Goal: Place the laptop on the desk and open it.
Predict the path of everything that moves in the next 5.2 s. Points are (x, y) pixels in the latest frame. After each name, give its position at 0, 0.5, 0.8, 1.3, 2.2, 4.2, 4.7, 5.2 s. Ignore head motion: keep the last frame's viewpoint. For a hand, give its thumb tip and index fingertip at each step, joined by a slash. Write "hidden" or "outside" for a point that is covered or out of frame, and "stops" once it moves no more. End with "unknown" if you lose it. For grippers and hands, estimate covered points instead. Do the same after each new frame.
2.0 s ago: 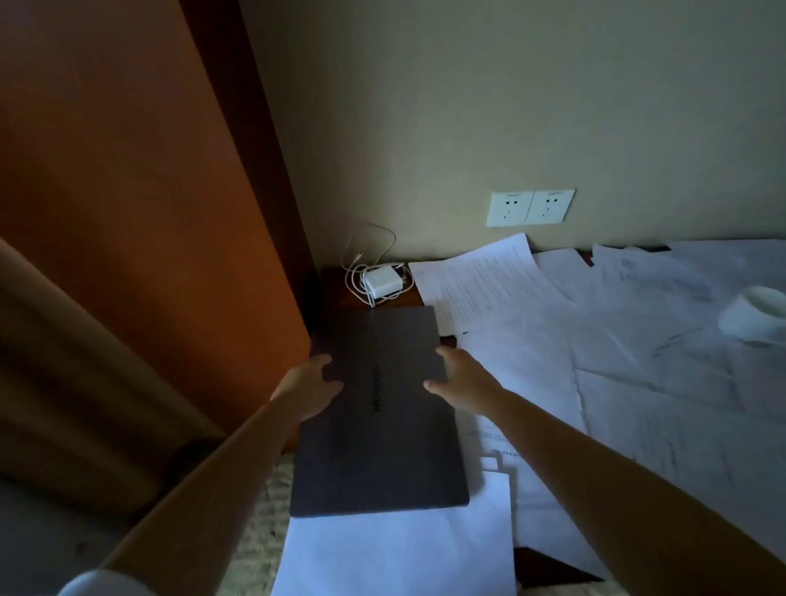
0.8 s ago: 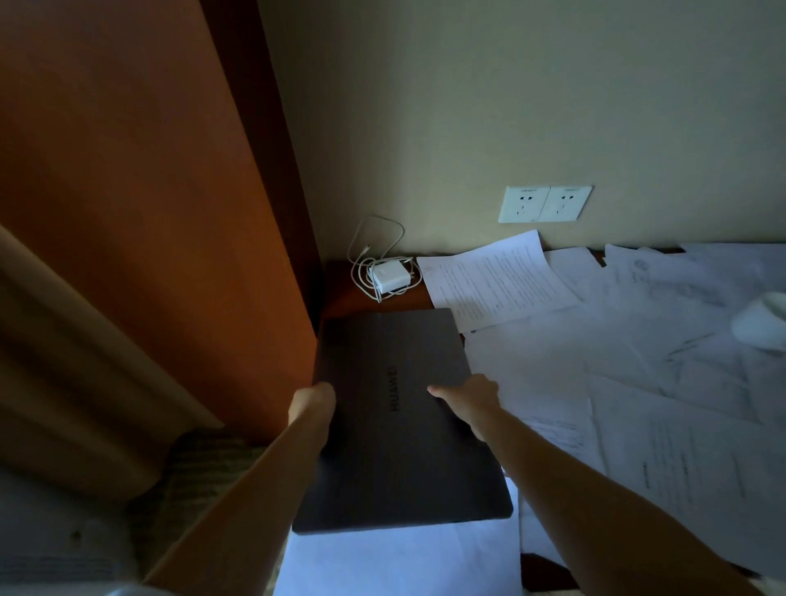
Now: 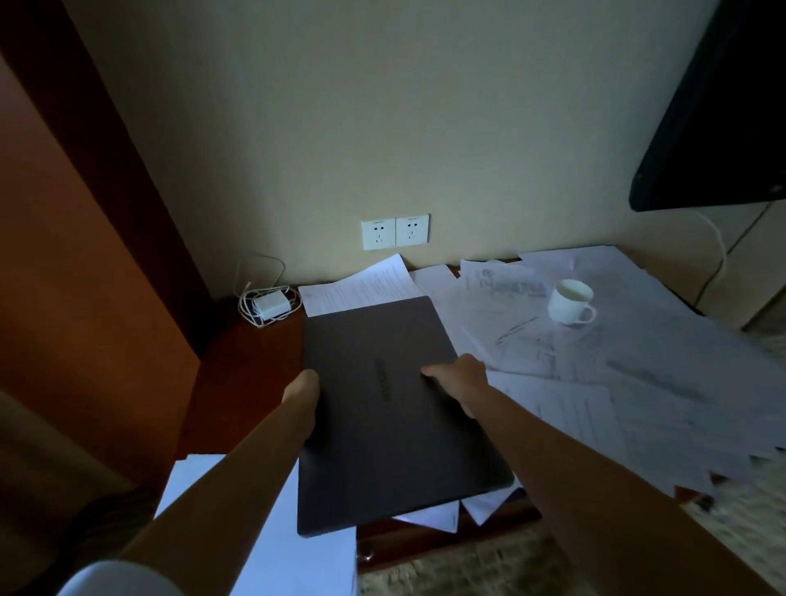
dark gray Huawei laptop: (388, 399) (437, 383) (437, 365) (449, 348) (459, 343) (464, 336) (468, 333) (459, 327)
left hand: (317, 384)/(320, 390) (376, 366)/(385, 378) (384, 360)/(391, 366) (455, 373)/(456, 368) (497, 385)/(494, 372) (419, 404)/(419, 397) (424, 390)/(415, 396) (414, 388)/(403, 389)
right hand: (423, 367)/(451, 366) (472, 343)/(488, 345) (466, 323)/(480, 326) (454, 298)/(451, 299) (439, 302)/(434, 302) (467, 380)/(433, 349) (465, 355)/(443, 334) (459, 275)/(457, 280)

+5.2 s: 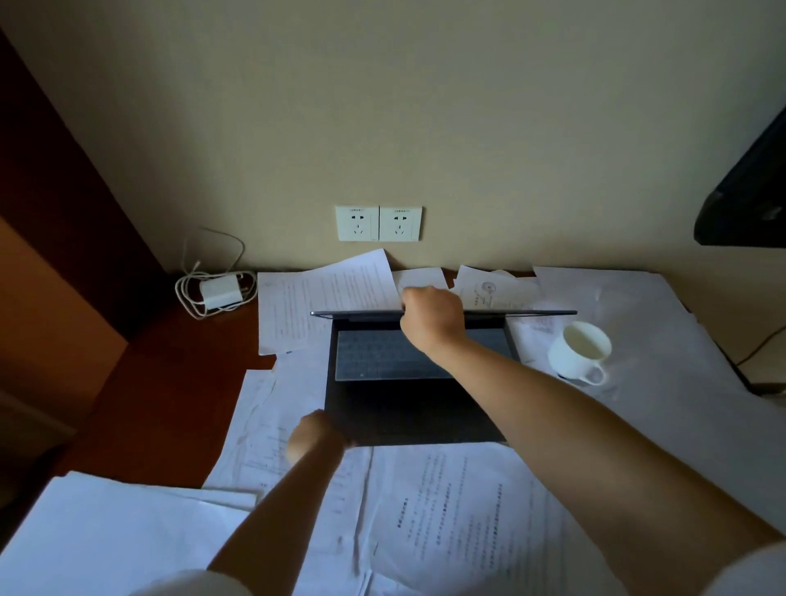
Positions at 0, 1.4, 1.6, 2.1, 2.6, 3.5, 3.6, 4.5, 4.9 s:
dark gray Huawei laptop: (420, 369) (425, 326) stops
left hand: (349, 437)/(335, 435) (355, 419)/(358, 353) (354, 416)/(359, 351) (384, 427)/(360, 351) (416, 379)/(397, 340) (411, 375)/(398, 350) (417, 378)/(402, 356) (424, 392)/(416, 371) (419, 398)/(415, 378)
right hand: (424, 309)/(417, 319) (405, 226)/(414, 200) (392, 229)/(417, 190) (397, 306)/(411, 280) (464, 336)/(493, 321) (466, 335)/(498, 319) (468, 336)/(499, 320) (492, 349)/(519, 343) (492, 356)/(521, 363)

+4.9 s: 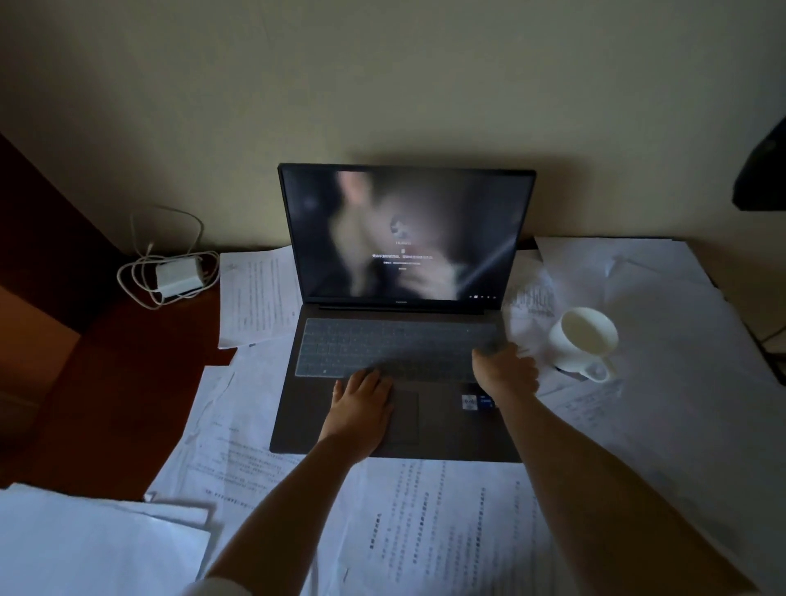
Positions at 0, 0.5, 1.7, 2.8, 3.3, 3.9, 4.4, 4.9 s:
left hand: (392, 398)/(390, 373) (376, 388)/(375, 368) (328, 365)/(307, 353) (310, 407)/(303, 381) (319, 411)/(309, 385) (334, 430)/(325, 391) (340, 446)/(337, 405) (285, 503)/(288, 457)
right hand: (480, 346)/(515, 352) (463, 363)/(495, 339) (467, 333)/(496, 317) (459, 391)/(503, 370) (465, 399)/(497, 377) (378, 457)/(411, 396) (391, 460)/(407, 408) (345, 483)/(361, 423)

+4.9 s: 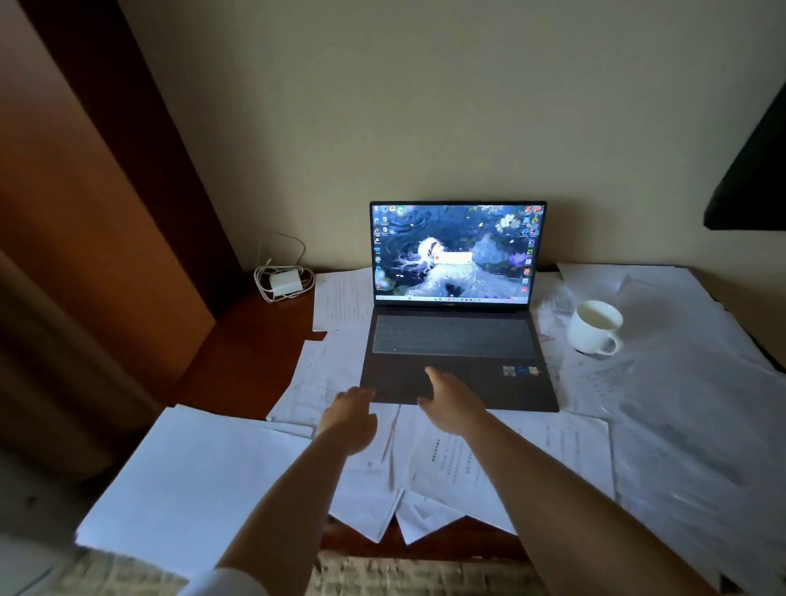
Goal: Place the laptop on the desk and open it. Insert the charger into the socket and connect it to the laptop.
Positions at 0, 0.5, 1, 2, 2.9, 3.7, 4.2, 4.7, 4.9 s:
white charger with cable: (285, 281) (285, 281) (285, 281) (295, 284) (270, 284) (244, 346) (270, 358) (297, 363) (281, 357)
left hand: (376, 407)/(376, 383) (282, 387)/(293, 365) (275, 348)/(283, 330) (289, 303)/(286, 273) (267, 289)/(269, 285) (243, 367)/(237, 353) (262, 385)/(268, 377) (281, 381)/(294, 349) (273, 382)/(269, 341)
right hand: (418, 396)/(428, 363) (328, 382)/(344, 353) (305, 344)/(319, 324) (304, 293)/(318, 279) (299, 302)/(296, 312) (286, 380)/(295, 370) (305, 374)/(321, 347) (340, 383)/(339, 387) (314, 388)/(323, 394)

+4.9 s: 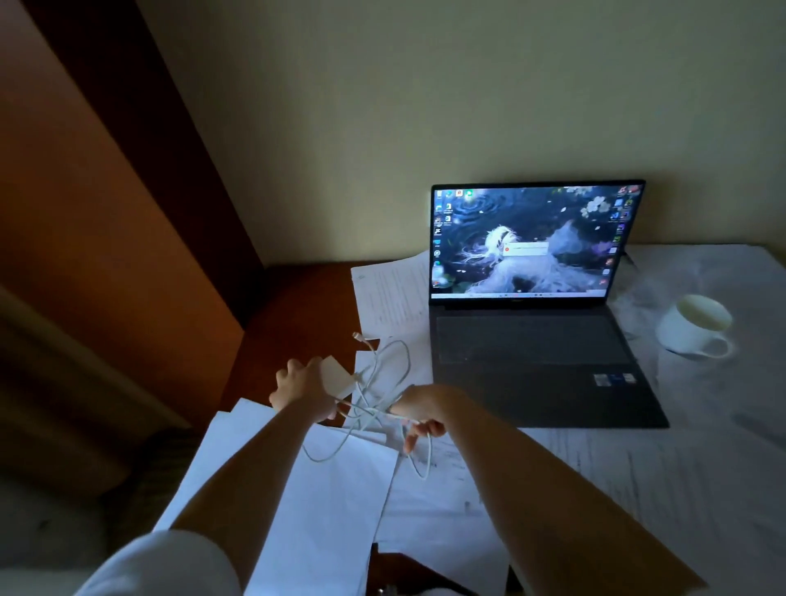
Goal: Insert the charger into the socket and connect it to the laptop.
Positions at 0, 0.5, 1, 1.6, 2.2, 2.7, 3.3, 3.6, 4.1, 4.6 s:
white charger with cable: (344, 381) (316, 352) (299, 339) (270, 356) (276, 414) (272, 420) (270, 387) (276, 373) (279, 381) (260, 378)
left hand: (336, 410)/(322, 359) (324, 375)/(302, 338) (295, 323)/(291, 334) (245, 336)/(256, 354) (245, 434)/(242, 383) (305, 415)/(299, 429) (249, 370)/(266, 388) (248, 349)/(263, 354) (266, 317)/(276, 308) (271, 284)/(265, 272)
right hand: (390, 418)/(405, 427) (386, 360)/(383, 366) (353, 357)/(345, 361) (399, 303)/(394, 310) (365, 435)/(366, 451) (349, 453)/(354, 467) (363, 415)/(363, 420) (421, 339)/(426, 321) (345, 368)/(349, 407) (348, 343)/(352, 370)

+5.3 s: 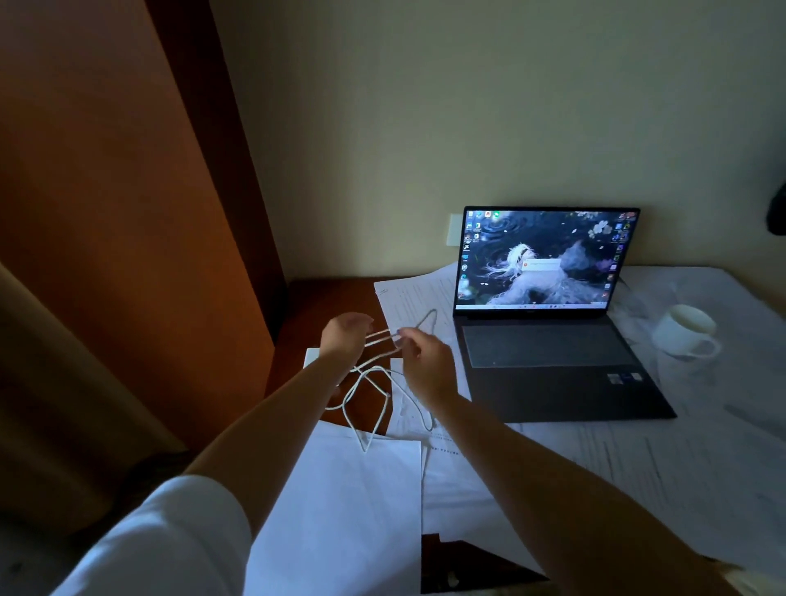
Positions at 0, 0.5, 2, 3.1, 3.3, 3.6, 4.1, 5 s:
white charger with cable: (356, 381) (353, 372) (347, 358) (351, 355) (351, 354) (339, 358) (331, 362) (319, 371)
left hand: (361, 326)/(376, 325) (403, 300)/(401, 302) (465, 322)/(462, 337) (469, 322)/(466, 334) (473, 320)/(479, 335) (463, 327)/(467, 336) (466, 329)/(465, 332) (461, 327)/(457, 330)
right hand: (406, 331)/(398, 330) (388, 369)/(393, 370) (600, 347)/(622, 342) (608, 347)/(636, 345) (582, 345)/(604, 337) (538, 346)/(552, 334) (515, 342)/(525, 330) (493, 341)/(501, 330)

